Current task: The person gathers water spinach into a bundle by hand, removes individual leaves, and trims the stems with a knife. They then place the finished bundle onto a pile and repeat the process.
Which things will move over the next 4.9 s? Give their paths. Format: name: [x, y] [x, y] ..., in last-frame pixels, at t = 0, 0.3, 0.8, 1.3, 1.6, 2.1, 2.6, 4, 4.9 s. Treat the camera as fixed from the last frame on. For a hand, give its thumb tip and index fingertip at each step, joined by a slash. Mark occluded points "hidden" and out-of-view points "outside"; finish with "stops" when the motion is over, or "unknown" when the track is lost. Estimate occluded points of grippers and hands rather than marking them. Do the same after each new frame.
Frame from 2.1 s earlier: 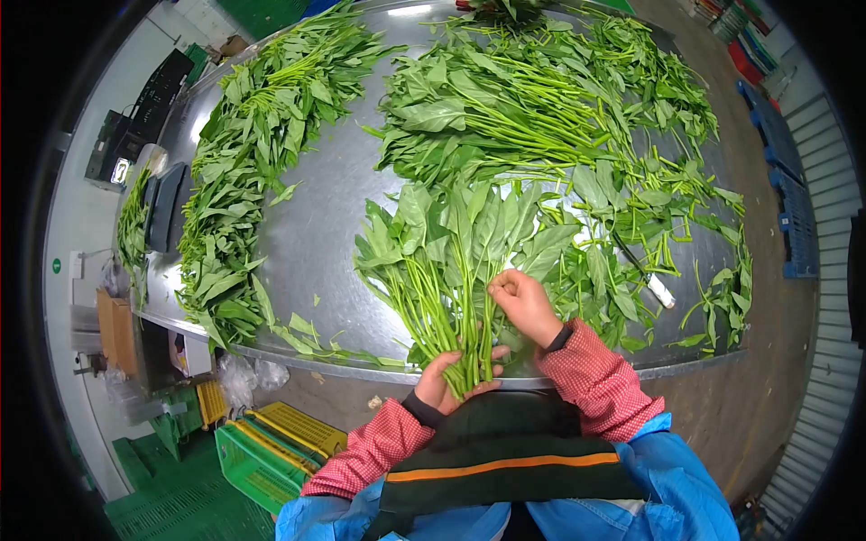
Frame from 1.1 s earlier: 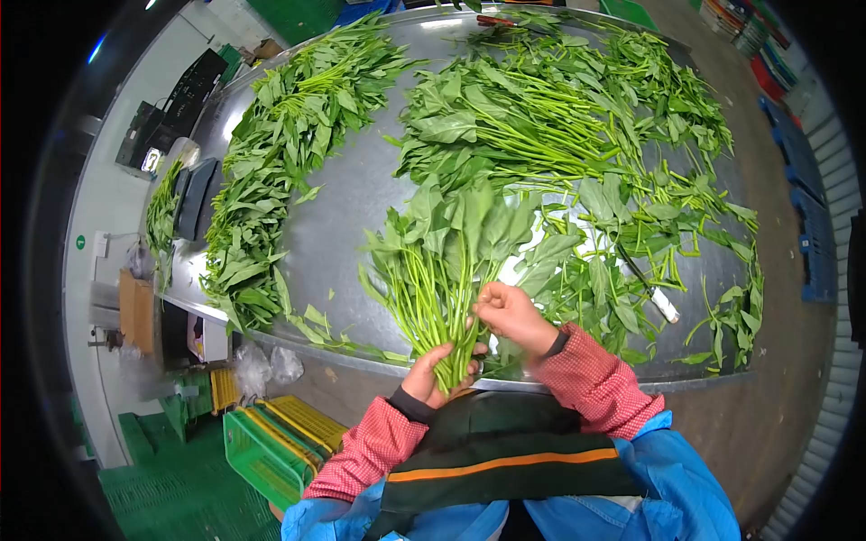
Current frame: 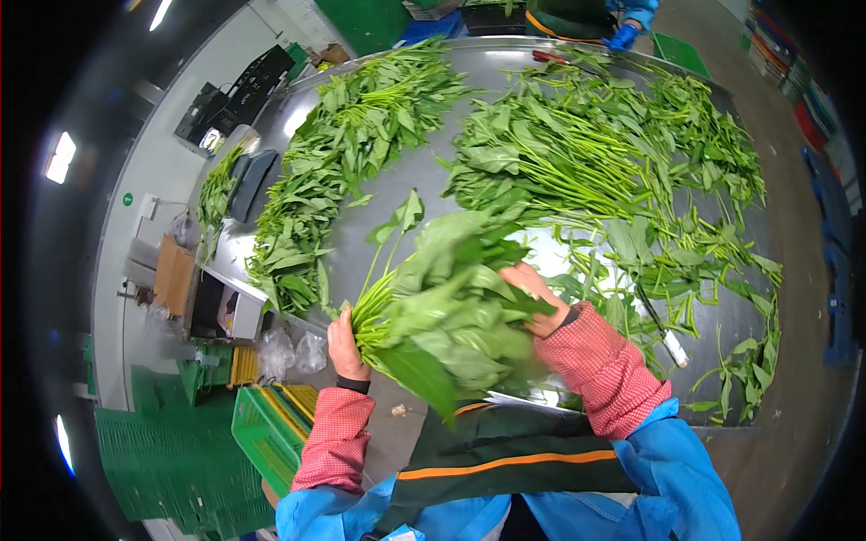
bunch of water spinach: [440, 304] [362, 284] [367, 292] [348, 290] [337, 279] [302, 227] [369, 298] [362, 215] [362, 215]
bunch of water spinach: hidden hidden hidden hidden hidden hidden hidden [470, 173] [529, 171]
left hand: [368, 329]/[347, 304] [337, 307]/[304, 297] [308, 300]/[293, 285] [293, 297]/[278, 281] [292, 289]/[271, 271] [305, 270]/[300, 259] [320, 322]/[335, 315] [349, 299]/[356, 304] [520, 324]/[525, 330]
right hand: [495, 279]/[484, 278] [478, 265]/[475, 273] [431, 257]/[409, 267] [347, 213]/[325, 225] [353, 197]/[349, 217] [329, 263]/[337, 261] [327, 325]/[303, 279] [397, 230]/[398, 211] [585, 219]/[593, 201]

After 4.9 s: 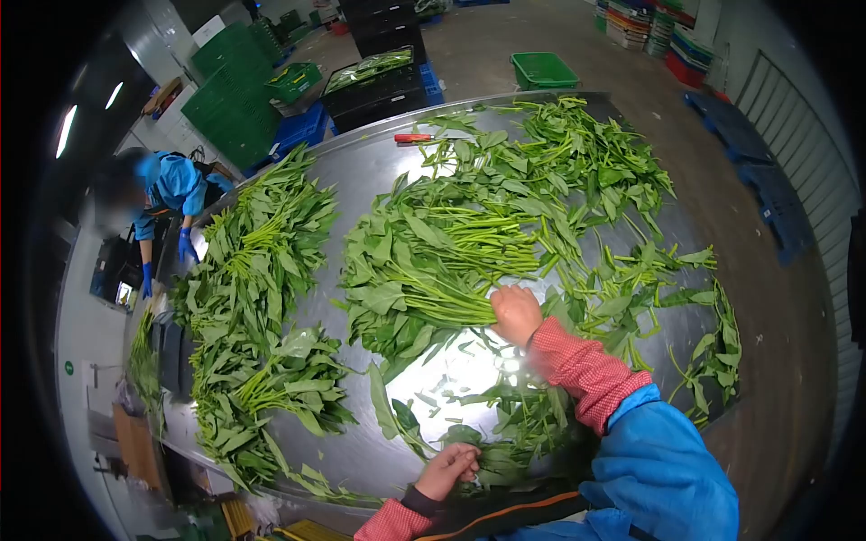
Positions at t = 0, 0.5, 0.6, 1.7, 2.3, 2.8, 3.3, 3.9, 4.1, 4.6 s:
bunch of water spinach: [422, 300] [441, 278] [445, 272] [399, 361] [355, 372] [400, 400] [394, 413] [418, 421] [421, 413] [445, 393]
left hand: [470, 454]/[478, 454] [467, 418]/[477, 416] [465, 411]/[475, 404] [443, 393]/[452, 391] [398, 407]/[406, 411] [444, 431]/[446, 420] [445, 445]/[447, 434] [461, 446]/[468, 434] [458, 443]/[471, 436] [512, 459]/[499, 429]
right hand: [497, 322]/[498, 302] [484, 330]/[484, 334] [478, 340]/[477, 340] [464, 393]/[464, 390] [491, 310]/[496, 306] [457, 442]/[462, 431] [558, 326]/[556, 326] [514, 424]/[519, 414] [473, 479]/[482, 446] [505, 449]/[493, 437]

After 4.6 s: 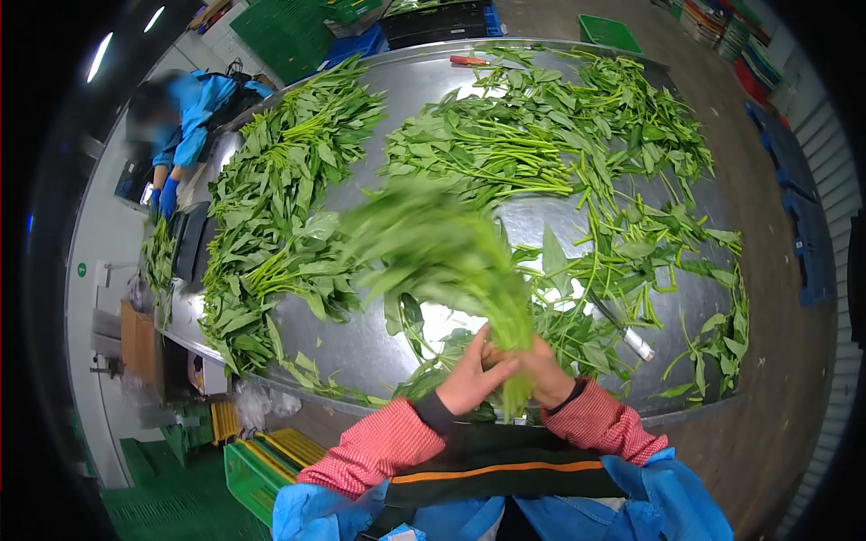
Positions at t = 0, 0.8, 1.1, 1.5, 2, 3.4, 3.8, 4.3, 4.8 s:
bunch of water spinach: [460, 270] [500, 334] [498, 342] [532, 350] [527, 335] [436, 311] [428, 317] [431, 310] [408, 324]
white-handled knife: [624, 329] [618, 320] [638, 324] [599, 305] [632, 308] [636, 333] stops
left hand: [512, 361]/[504, 331] [499, 329]/[508, 310] [525, 321]/[527, 312] [563, 336]/[563, 329] [546, 267]/[539, 256] [417, 337]/[406, 275] [418, 351]/[392, 278] [416, 357]/[397, 287] [407, 370]/[411, 342]
right hand: [506, 350]/[496, 338] [619, 330]/[627, 325] [643, 342]/[645, 336] [597, 330]/[600, 328] [623, 328]/[648, 301] [482, 366]/[488, 342] [554, 296]/[551, 303] [478, 319]/[479, 297] [481, 339]/[485, 310]

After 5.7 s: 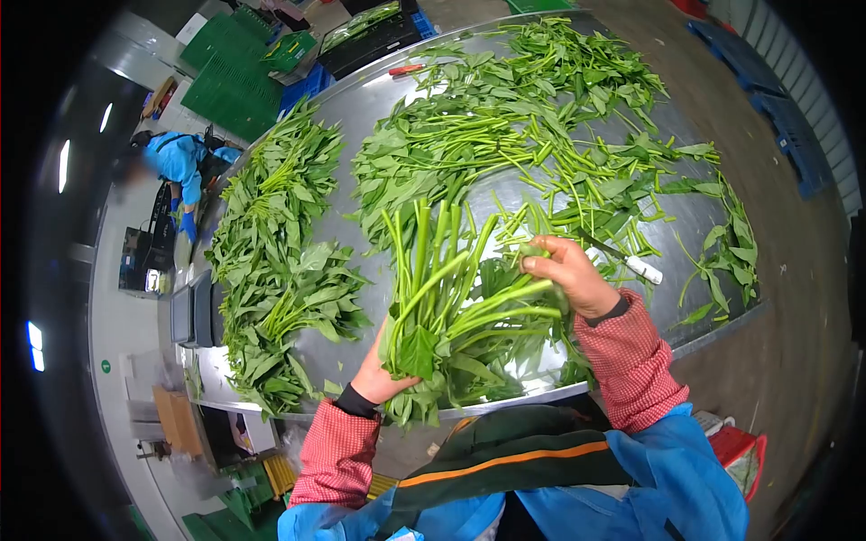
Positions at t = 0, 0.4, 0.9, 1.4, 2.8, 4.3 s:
bunch of water spinach: [433, 311] [430, 317] [427, 321] [429, 320] [440, 320] [445, 332]
left hand: [425, 374]/[408, 317] [411, 353]/[380, 297] [403, 352]/[372, 302] [412, 346]/[369, 292] [419, 358]/[382, 298] [393, 345]/[416, 306]
right hand: [527, 260]/[528, 260] [560, 218]/[556, 219] [610, 205]/[609, 218] [496, 297]/[494, 289] [555, 214]/[548, 237] [555, 224]/[545, 229]

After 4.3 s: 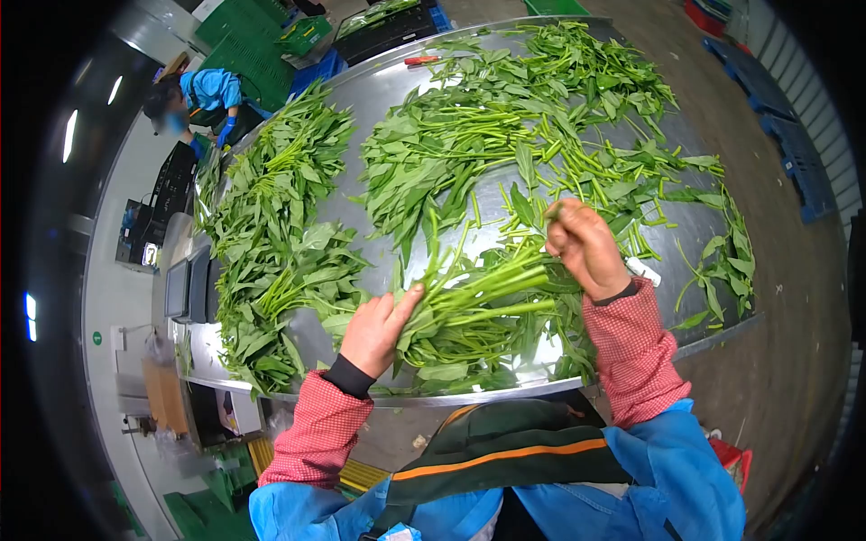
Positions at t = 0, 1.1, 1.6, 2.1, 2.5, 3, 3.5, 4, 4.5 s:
bunch of water spinach: [447, 314] [436, 318] [440, 318] [392, 319] [422, 333] [484, 315] [477, 310] [466, 305] [493, 263]
left hand: [393, 325]/[421, 285] [389, 326]/[413, 306] [394, 329]/[409, 302] [397, 346]/[397, 328] [428, 363]/[432, 354] [451, 364]/[457, 310] [471, 361]/[436, 293] [416, 346]/[369, 297] [395, 326]/[354, 283]
right hand: [563, 214]/[553, 218] [539, 235]/[536, 238] [509, 273]/[506, 262] [537, 285]/[520, 284] [511, 298]/[484, 274] [520, 249]/[486, 238] [494, 237]/[489, 236] [479, 239]/[477, 226] [463, 196]/[468, 163]

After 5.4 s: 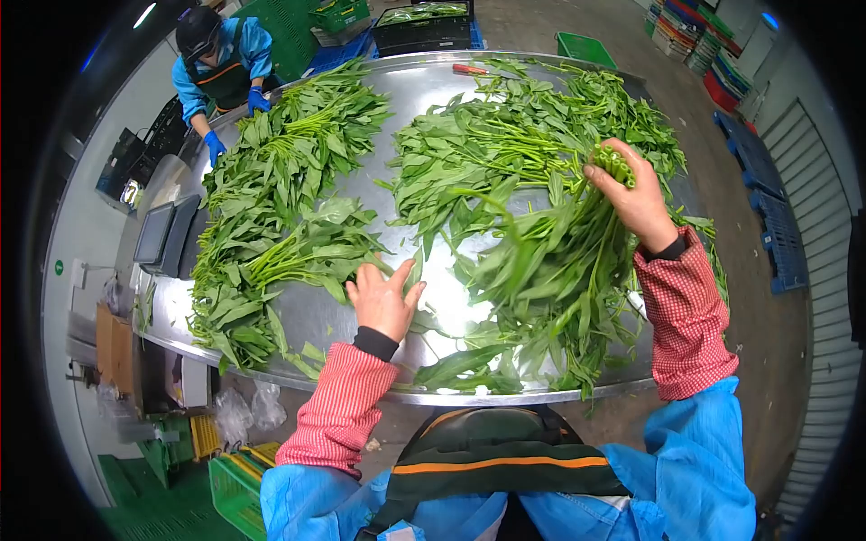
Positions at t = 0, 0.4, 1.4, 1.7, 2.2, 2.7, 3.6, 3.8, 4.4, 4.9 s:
bunch of water spinach: [562, 250] [579, 199] [503, 302] [509, 309] [499, 309] stops
left hand: [420, 287]/[408, 261] [458, 336]/[466, 302] [511, 367]/[523, 362] [490, 370]/[508, 372] [488, 369]/[507, 368] [490, 374]/[509, 371] [496, 378]/[505, 377] stops
right hand: [591, 170]/[596, 155] [605, 156]/[623, 144] [521, 361]/[517, 373] [549, 360]/[526, 365] [527, 362]/[506, 372] [510, 325]/[520, 327] [493, 377]/[492, 381] [503, 388]/[501, 391] [530, 362]/[531, 373] [514, 356]/[525, 366]

